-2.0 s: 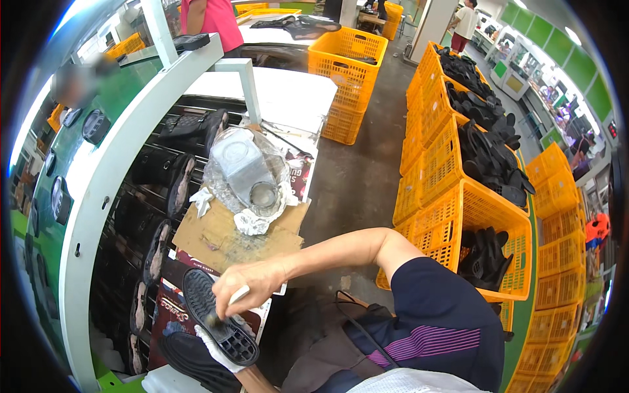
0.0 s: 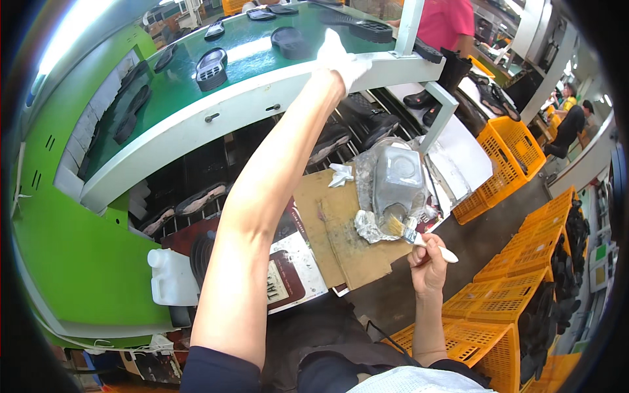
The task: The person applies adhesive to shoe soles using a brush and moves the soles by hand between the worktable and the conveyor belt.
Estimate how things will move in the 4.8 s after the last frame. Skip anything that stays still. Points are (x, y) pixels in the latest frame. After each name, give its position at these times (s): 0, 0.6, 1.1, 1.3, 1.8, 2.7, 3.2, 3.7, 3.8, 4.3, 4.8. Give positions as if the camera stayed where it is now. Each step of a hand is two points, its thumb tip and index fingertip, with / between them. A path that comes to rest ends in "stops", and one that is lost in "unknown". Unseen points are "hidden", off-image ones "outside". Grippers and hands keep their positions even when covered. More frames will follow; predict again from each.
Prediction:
white-handled glue brush: (419, 240) (390, 250) (383, 257) (384, 254) (422, 221) (423, 237) (417, 240) (373, 261) (351, 265) (347, 258) (333, 276)
black shoe sole with grid heel: (231, 271) (231, 271) (228, 271) (236, 265) (228, 254) (278, 264) (284, 256) (292, 256) (297, 260) (297, 268) (305, 269)
left hand: (350, 35)/(363, 46) (316, 278)/(317, 266) (256, 284)/(225, 270) (270, 282)/(239, 263) (240, 279)/(212, 260) (280, 276)/(280, 245) (303, 268)/(300, 249) (328, 260)/(315, 233) (333, 263)/(321, 239) (330, 273)/(330, 256) (333, 274)/(332, 276)
right hand: (435, 243)/(429, 239) (396, 248)/(389, 244) (389, 254)/(382, 250) (392, 251)/(385, 246) (414, 216)/(414, 216) (419, 228)/(416, 230) (411, 243)/(408, 236) (379, 259)/(374, 256) (353, 264)/(349, 261) (348, 254)/(344, 254) (331, 270)/(327, 271)

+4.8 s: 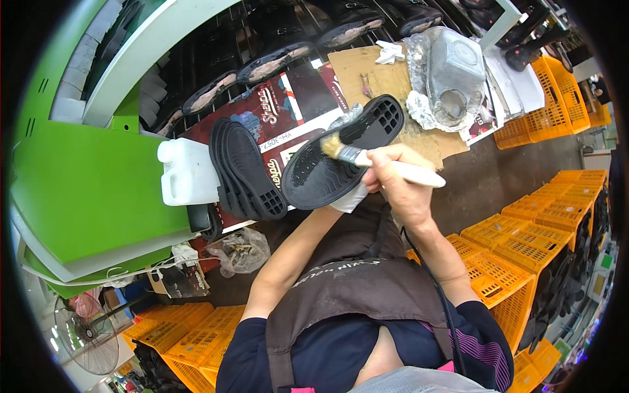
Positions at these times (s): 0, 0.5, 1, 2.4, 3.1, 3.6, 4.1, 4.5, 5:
white-handled glue brush: (378, 163) (363, 163) (379, 141) (352, 198) (353, 200) (420, 151) (411, 134) (396, 147) (386, 134)
black shoe sole with grid heel: (342, 154) (336, 164) (335, 178) (322, 164) (350, 211) (334, 177) (341, 193) (332, 177) (333, 178)
left hand: (375, 163)/(374, 166) (377, 189)/(367, 183) (301, 173)/(348, 175) (295, 139)/(329, 127) (349, 202)/(361, 197) (310, 153)/(340, 148) (315, 167)/(343, 167) (312, 164)/(345, 164) (306, 161)/(343, 158)
right hand: (377, 154)/(370, 157) (354, 160)/(349, 161) (369, 133)/(366, 137) (347, 202)/(341, 201) (365, 211)/(353, 207) (422, 174)/(408, 162) (403, 145)/(396, 136) (389, 145)/(385, 151) (381, 150)/(373, 143)

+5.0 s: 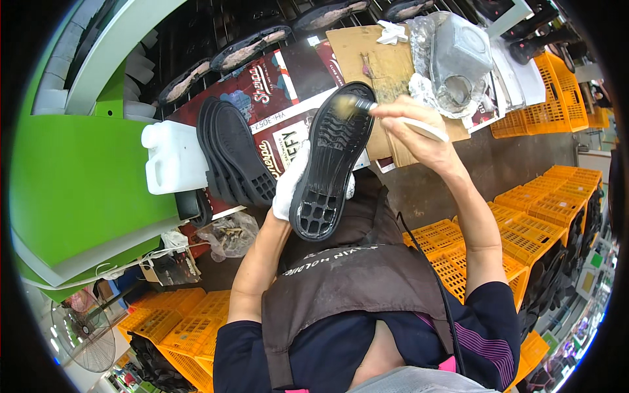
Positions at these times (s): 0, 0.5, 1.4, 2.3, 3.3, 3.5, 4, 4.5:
white-handled glue brush: (391, 117) (371, 151) (359, 193) (374, 132) (463, 86) outside hidden hidden
black shoe sole with grid heel: (332, 162) (328, 154) (323, 157) (332, 138) (372, 50) outside hidden hidden
left hand: (303, 143)/(343, 141) (294, 138)/(329, 131) (292, 135)/(323, 126) (304, 126)/(339, 122) (349, 98)/(348, 66) outside outside outside
right hand: (385, 134)/(376, 126) (371, 173)/(359, 162) (368, 208)/(353, 204) (365, 153)/(354, 146) (417, 127)/(444, 88) (442, 17)/outside unknown

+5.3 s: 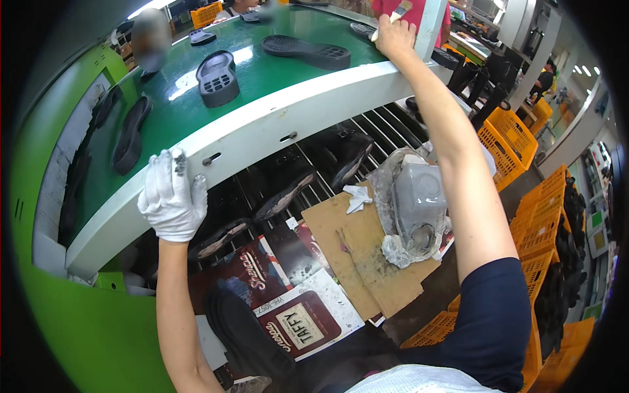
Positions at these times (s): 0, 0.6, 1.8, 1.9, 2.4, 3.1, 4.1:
white-handled glue brush: (391, 20) (341, 38) (252, 58) (257, 58) (258, 61) (260, 57) (266, 57)
left hand: (196, 175)/(178, 148) (201, 173)/(183, 146) (198, 171)/(183, 146) (196, 171)/(180, 146) (179, 153)/(170, 136) stops
right hand: (379, 32)/(386, 24) (314, 60)/(334, 40) (217, 90)/(249, 63) (225, 84)/(253, 60) (244, 83)/(247, 69) (246, 73)/(250, 66) (247, 68)/(255, 65)

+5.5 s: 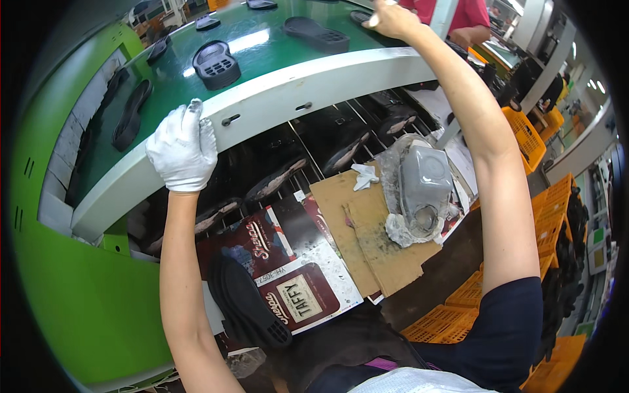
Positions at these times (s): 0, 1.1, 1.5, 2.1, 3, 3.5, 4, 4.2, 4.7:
white-handled glue brush: (378, 12) (325, 24) (335, 24) (283, 50) (331, 39) (385, 38) (414, 44) (411, 47) (413, 50)
right hand: (369, 19)/(379, 11) (299, 45)/(321, 26) (314, 44)/(326, 27) (266, 61)/(274, 55) (308, 67)/(322, 48) (356, 55)/(377, 39) (380, 60)/(404, 41) (378, 61)/(403, 44) (382, 63)/(406, 46)

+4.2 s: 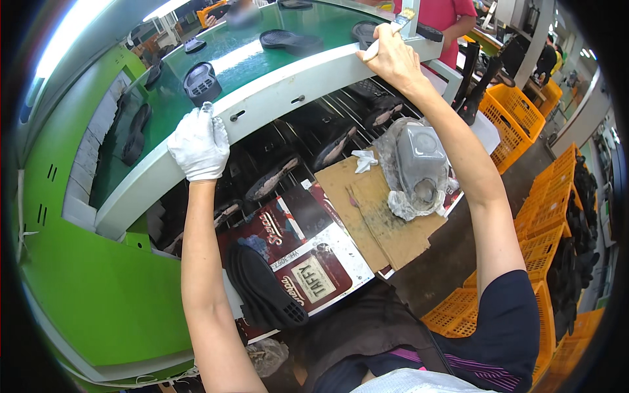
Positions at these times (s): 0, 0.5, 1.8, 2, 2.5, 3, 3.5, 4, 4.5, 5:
white-handled glue brush: (387, 34) (390, 36) (379, 234) (349, 249) (396, 165) (427, 169) (431, 169) (456, 160) (400, 196) (415, 212)
small dark gray shoe sole: (368, 33) (369, 33) (328, 228) (314, 250) stops
black shoe sole with grid heel: hidden hidden hidden hidden outside (268, 20) (295, 18) (354, 28) (353, 177) (345, 200)
left hand: (215, 119)/(210, 102) (217, 119)/(212, 103) (207, 104)/(203, 104) (203, 103)/(201, 104) (213, 17)/(221, 34) outside outside (365, 62)/(361, 54) (374, 208)/(361, 197) (358, 223)/(348, 222)
right hand: (361, 51)/(380, 33) (364, 52)/(383, 34) (356, 265)/(371, 243) (339, 277)/(344, 253) (364, 199)/(385, 182) (395, 200)/(416, 182) (402, 192)/(420, 181) (426, 178)/(445, 170) (379, 213)/(392, 202) (396, 226)/(405, 217)

